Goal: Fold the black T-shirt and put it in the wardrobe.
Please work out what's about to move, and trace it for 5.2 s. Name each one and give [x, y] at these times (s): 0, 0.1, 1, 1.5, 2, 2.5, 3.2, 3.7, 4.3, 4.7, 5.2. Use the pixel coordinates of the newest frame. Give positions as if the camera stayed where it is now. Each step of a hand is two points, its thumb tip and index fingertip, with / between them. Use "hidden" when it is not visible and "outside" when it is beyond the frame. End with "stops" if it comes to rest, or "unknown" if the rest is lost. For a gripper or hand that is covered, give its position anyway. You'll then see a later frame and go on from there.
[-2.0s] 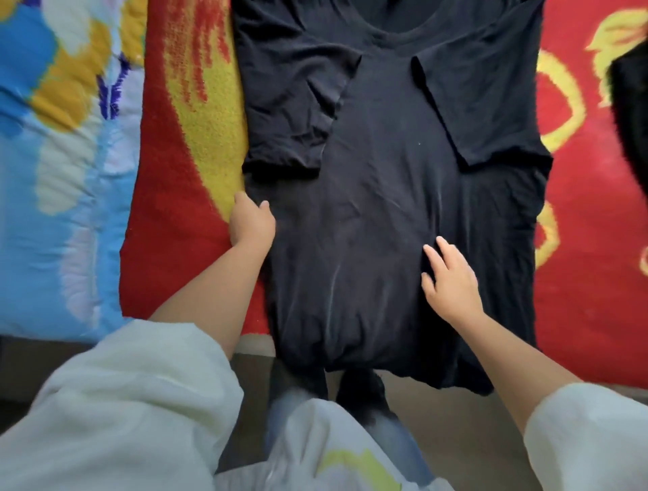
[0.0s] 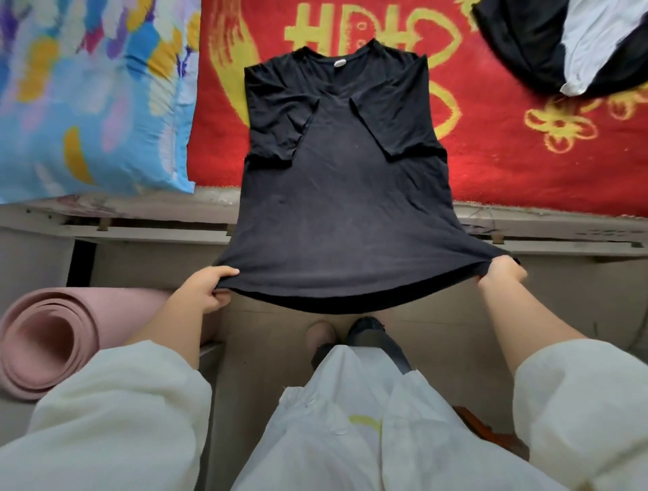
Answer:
black T-shirt: [346, 182] [347, 176] [342, 102] [343, 117] [344, 120] [349, 118] [358, 114] [393, 123] [323, 94] [291, 102] [292, 114]
left hand: [236, 272]/[224, 272] [230, 242]/[222, 239] [220, 56]/[215, 43] [239, 43]/[230, 42] [244, 49]/[238, 57] [287, 62]/[281, 53] [385, 85]/[391, 81] [411, 63]/[408, 71] [300, 52]/[310, 53] [219, 89]/[239, 82] [240, 152]/[262, 155]

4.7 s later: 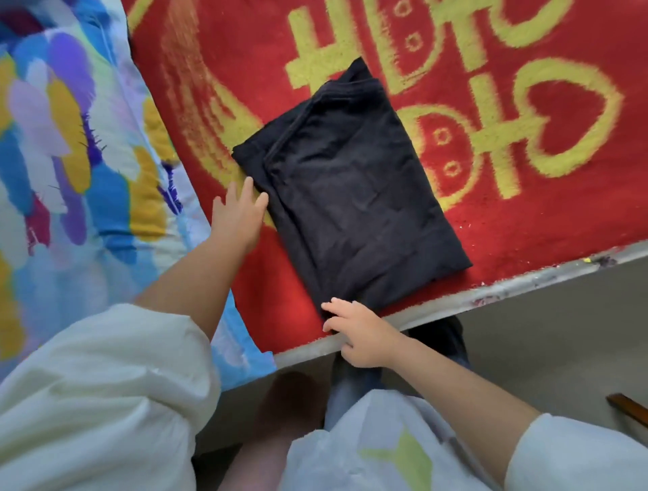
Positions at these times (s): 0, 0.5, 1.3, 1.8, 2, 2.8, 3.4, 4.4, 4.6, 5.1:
black T-shirt: [352, 192] [341, 195] [321, 182] [331, 178] [342, 175] [282, 194] [288, 198] outside hidden hidden
left hand: [244, 221]/[261, 190] [314, 297]/[340, 282] [281, 217]/[285, 197] [319, 198]/[297, 173] [341, 188]/[340, 180] [229, 245]/[248, 246] [300, 238]/[281, 240] outside/[243, 436] outside unknown
right hand: [338, 333]/[318, 317] [446, 240]/[453, 232] [402, 134]/[406, 155] [393, 172]/[404, 162] [387, 169]/[396, 168] [307, 227]/[280, 224] [299, 167]/[307, 132] [114, 376]/[143, 412] outside unknown

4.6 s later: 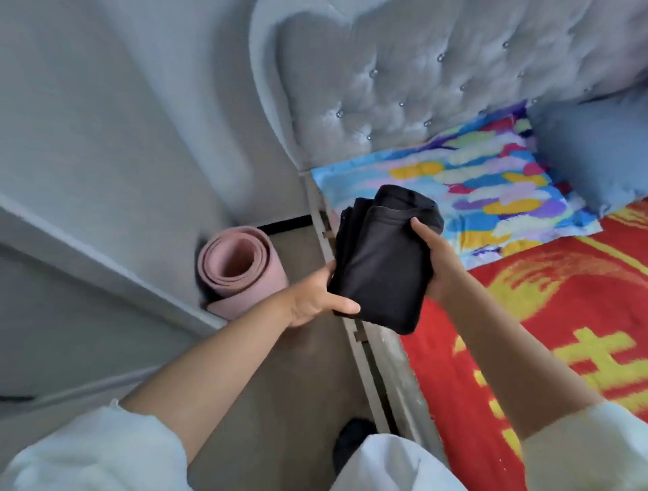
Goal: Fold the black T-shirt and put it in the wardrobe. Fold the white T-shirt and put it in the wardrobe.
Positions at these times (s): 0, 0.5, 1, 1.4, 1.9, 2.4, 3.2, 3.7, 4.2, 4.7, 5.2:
black T-shirt: [385, 260] outside hidden hidden hidden outside outside outside outside outside hidden
left hand: [357, 316]/[364, 264] outside unknown
right hand: [405, 221]/[387, 232] outside unknown

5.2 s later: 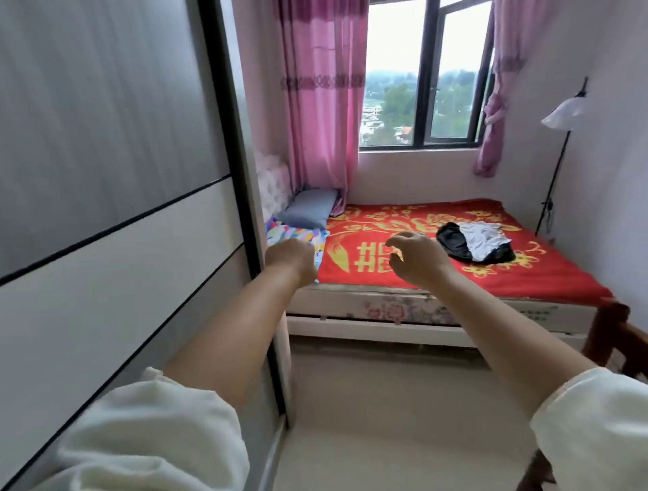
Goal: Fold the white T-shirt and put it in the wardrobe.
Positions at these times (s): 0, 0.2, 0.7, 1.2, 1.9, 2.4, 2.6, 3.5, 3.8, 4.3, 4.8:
white T-shirt with black lettering: [483, 239] [483, 239] [483, 239] [483, 239] [484, 234] [484, 236] [489, 228] [521, 238] [514, 246] [482, 218] [460, 208]
left hand: [305, 258]/[304, 251] [362, 232]/[360, 230] [436, 210]/[433, 213] [446, 206]/[445, 209] [455, 254]/[452, 253] [456, 259]/[451, 257] [475, 233]/[472, 235] [519, 251]/[524, 254] [502, 233]/[500, 236] [481, 194]/[483, 195] [453, 172]/[449, 174]
right hand: [391, 249]/[383, 237] [438, 235]/[434, 228] [500, 216]/[499, 216] [495, 214]/[494, 217] [481, 250]/[486, 252] [496, 252]/[493, 251] [510, 238]/[507, 235] [545, 222]/[548, 220] [545, 241]/[543, 234] [522, 197]/[516, 191] [510, 160]/[506, 154]

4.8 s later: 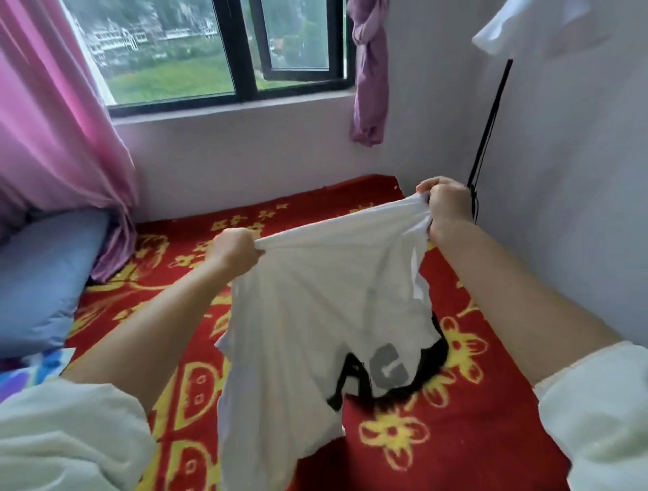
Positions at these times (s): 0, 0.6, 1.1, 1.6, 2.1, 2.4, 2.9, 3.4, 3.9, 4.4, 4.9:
white T-shirt with black lettering: [314, 319] [303, 266] [302, 380] outside outside outside [125, 476] [77, 397] outside outside [106, 481]
left hand: [260, 245]/[251, 251] [187, 260]/[195, 259] [180, 354]/[179, 363] outside outside [127, 484]/[138, 483] [36, 440]/[48, 447] outside outside outside [15, 432]/[14, 426]
right hand: [431, 207]/[418, 190] [443, 177]/[425, 168] [389, 348]/[370, 365] outside [226, 414]/[213, 405] [226, 419]/[222, 404] [179, 348]/[184, 348] [240, 294]/[220, 294] outside [219, 430]/[239, 427] [232, 345]/[231, 353]

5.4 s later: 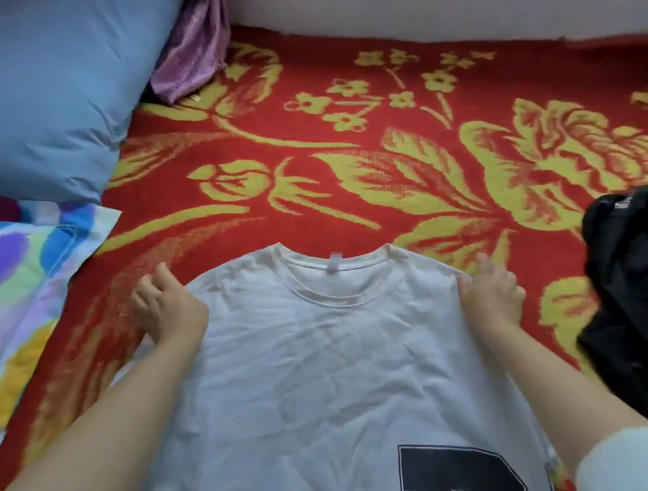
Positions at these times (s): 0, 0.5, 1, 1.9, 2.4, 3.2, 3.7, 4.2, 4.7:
white T-shirt with black lettering: [329, 395] [327, 411] [326, 421] [361, 399] [359, 423] [320, 478] [292, 466] [291, 454] [293, 470]
left hand: [182, 298]/[162, 265] [208, 298]/[191, 265] [439, 336]/[411, 307] [436, 344]/[410, 319] [399, 329]/[383, 307] [94, 441]/[105, 453] [85, 417]/[95, 449] [75, 417]/[83, 392] [198, 478]/[214, 415]
right hand: [465, 274]/[482, 261] [460, 273]/[465, 266] [523, 398]/[526, 393] [567, 383]/[582, 403] [545, 367]/[532, 342] [257, 483]/[266, 436] [219, 437]/[240, 405] [218, 442]/[236, 401] [316, 358]/[302, 366]

